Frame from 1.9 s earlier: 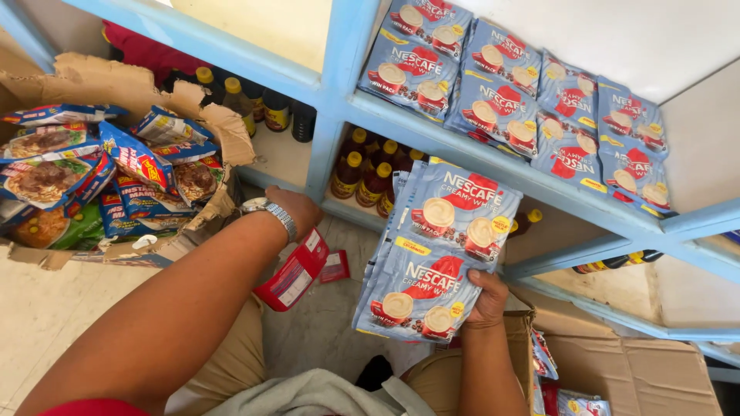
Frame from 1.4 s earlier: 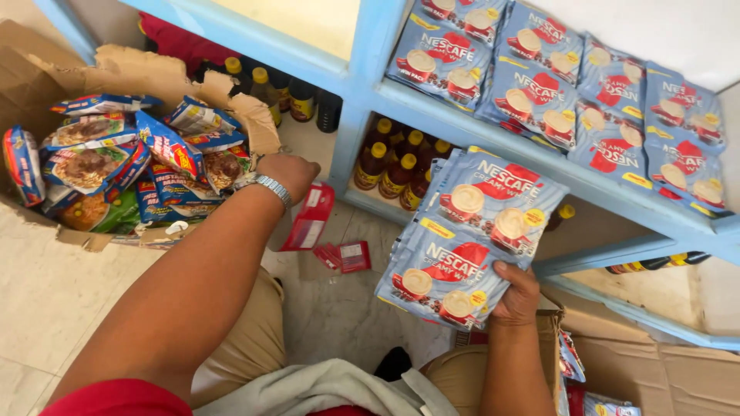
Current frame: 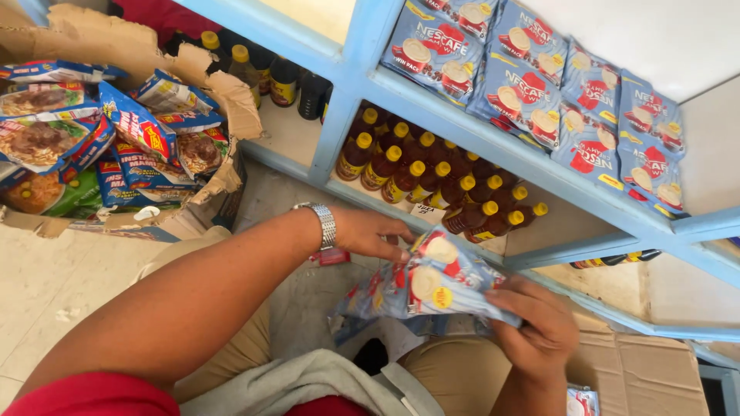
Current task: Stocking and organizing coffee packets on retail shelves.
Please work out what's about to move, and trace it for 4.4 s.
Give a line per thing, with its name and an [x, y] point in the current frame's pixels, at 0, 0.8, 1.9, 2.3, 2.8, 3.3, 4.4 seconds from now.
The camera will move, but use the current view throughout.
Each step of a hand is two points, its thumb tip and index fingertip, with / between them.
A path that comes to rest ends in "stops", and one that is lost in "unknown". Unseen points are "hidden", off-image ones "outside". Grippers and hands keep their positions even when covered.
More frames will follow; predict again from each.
blue Nescafe sachet strip: [428, 283] [424, 287] [458, 304] [531, 324] [516, 340] [533, 338] [394, 301]
left hand: [403, 261]/[409, 242] [424, 245]/[427, 244] [419, 263]/[433, 250] [418, 291]/[431, 281] [426, 300]/[447, 280] [442, 300]/[442, 290] [410, 260]/[413, 260]
right hand: [486, 315]/[488, 294] [545, 289]/[556, 284] [518, 271]/[542, 219] unknown

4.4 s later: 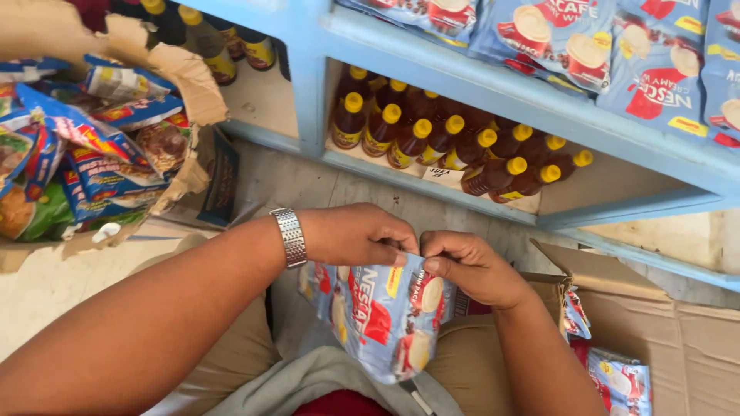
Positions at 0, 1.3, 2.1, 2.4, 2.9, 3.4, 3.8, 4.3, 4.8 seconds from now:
blue Nescafe sachet strip: [387, 312] [385, 312] [388, 324] [386, 330] [385, 320] [388, 318] [385, 314] [385, 313] [391, 310]
left hand: [404, 265]/[410, 261] [405, 261]/[403, 258] [392, 296]/[401, 279] [394, 302]/[405, 288] [396, 291]/[408, 280] [399, 286]/[408, 278] [399, 282]/[407, 274] [394, 276]/[401, 267] [398, 273]/[407, 264]
right hand: [428, 265]/[430, 271] [411, 271]/[411, 271] [410, 286]/[413, 291] [406, 317]/[395, 302] [408, 304]/[404, 300] [408, 302]/[404, 297] [409, 297]/[404, 292] [406, 294]/[396, 290] [411, 289]/[402, 283]

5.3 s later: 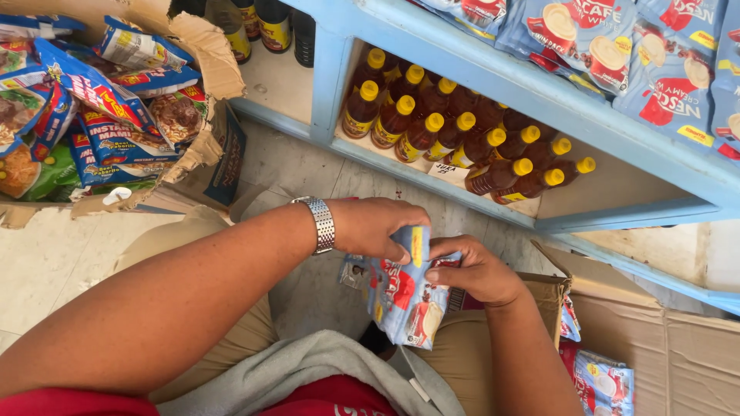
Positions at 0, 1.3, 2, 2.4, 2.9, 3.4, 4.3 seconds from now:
blue Nescafe sachet strip: [407, 291] [400, 287] [413, 335] [406, 336] [424, 341] [425, 363] [446, 369]
left hand: [403, 265]/[422, 241] [426, 245]/[422, 243] [418, 290]/[420, 288] [424, 288]/[418, 286] [436, 298]/[435, 297] [444, 328]/[437, 324] [429, 342]/[429, 325]
right hand: [432, 277]/[421, 263] [457, 378]/[441, 351] [442, 300]/[437, 300] [436, 294]/[439, 302] [452, 324]/[447, 318] [448, 363]/[453, 355] [485, 378]/[476, 356]

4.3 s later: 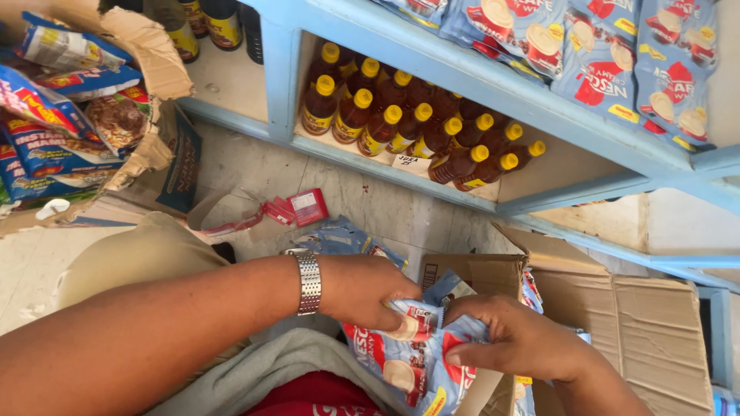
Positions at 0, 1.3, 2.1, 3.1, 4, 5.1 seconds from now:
blue Nescafe sachet strip: [416, 356] [515, 254] [474, 257] outside [649, 29] [643, 40]
blue Nescafe sachet strip: [341, 239] [341, 239] [341, 239] hidden hidden [309, 229]
left hand: [398, 331]/[398, 314] [380, 275]/[401, 248] [390, 246]/[384, 240] [561, 90]/[607, 20] [553, 92]/[579, 80] [315, 192]/[327, 182]
right hand: [453, 360]/[444, 340] [578, 244]/[567, 229] [562, 208]/[533, 181] outside [577, 5]/outside [331, 201]/[334, 202]

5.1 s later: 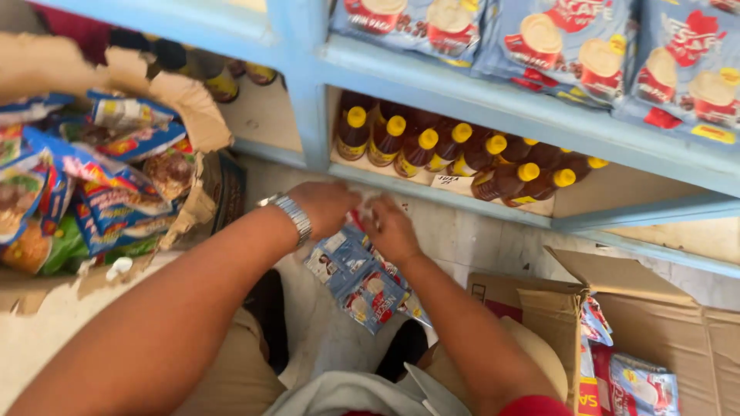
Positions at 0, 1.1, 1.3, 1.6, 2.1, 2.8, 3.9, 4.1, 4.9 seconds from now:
red plastic wrapper band: [287, 276] [287, 276] [287, 276] [287, 276] [287, 276] [321, 301] [301, 344] [311, 332] [311, 332]
blue Nescafe sachet strip: [347, 254] [363, 259] [394, 228] [529, 234] [534, 206] [521, 242] [520, 212] [498, 193] [428, 183]
left hand: [350, 219]/[363, 208] [368, 228]/[383, 200] [391, 205]/[405, 194] [415, 204]/[431, 207] [444, 222]/[454, 207] [458, 246]/[457, 222] [449, 215]/[460, 190] [429, 198]/[451, 172] [346, 162]/[370, 149]
right hand: [368, 225]/[372, 225] [396, 236]/[395, 231] [448, 203]/[456, 194] [595, 213]/[611, 203] [634, 206]/[665, 197] [348, 277]/[342, 249] [314, 342]/[305, 329] [454, 272]/[492, 265] [503, 258]/[491, 237]

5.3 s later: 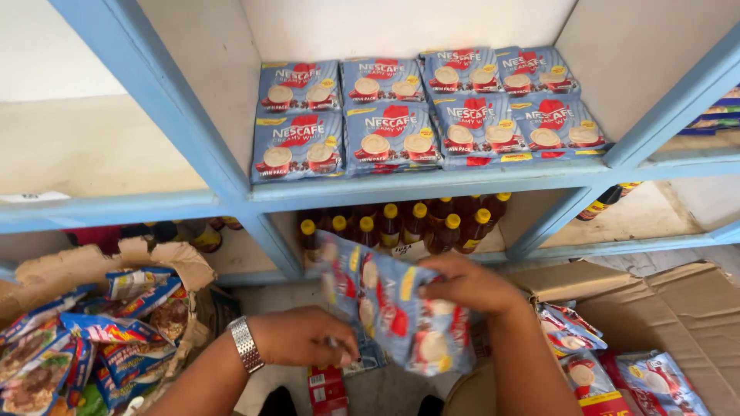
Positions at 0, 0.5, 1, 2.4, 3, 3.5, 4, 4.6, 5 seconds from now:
blue Nescafe sachet strip: [393, 303] [356, 362] [363, 358] [353, 357] [358, 360] [353, 355] [349, 371] [355, 356] [353, 359]
left hand: [345, 361]/[351, 358] [359, 332]/[371, 302] [363, 327]/[369, 310] [366, 306]/[366, 304] [368, 334]/[373, 318] [361, 326]/[365, 321] [362, 340]/[369, 319] [360, 328]/[365, 307] [361, 333]/[366, 312]
right hand: [423, 297]/[413, 288] [375, 342]/[366, 340] [385, 326]/[379, 324] [388, 302]/[387, 304] [385, 319]/[390, 319] [390, 315]/[387, 313] [390, 359]/[383, 353] [392, 343]/[385, 340] [394, 362]/[388, 350]

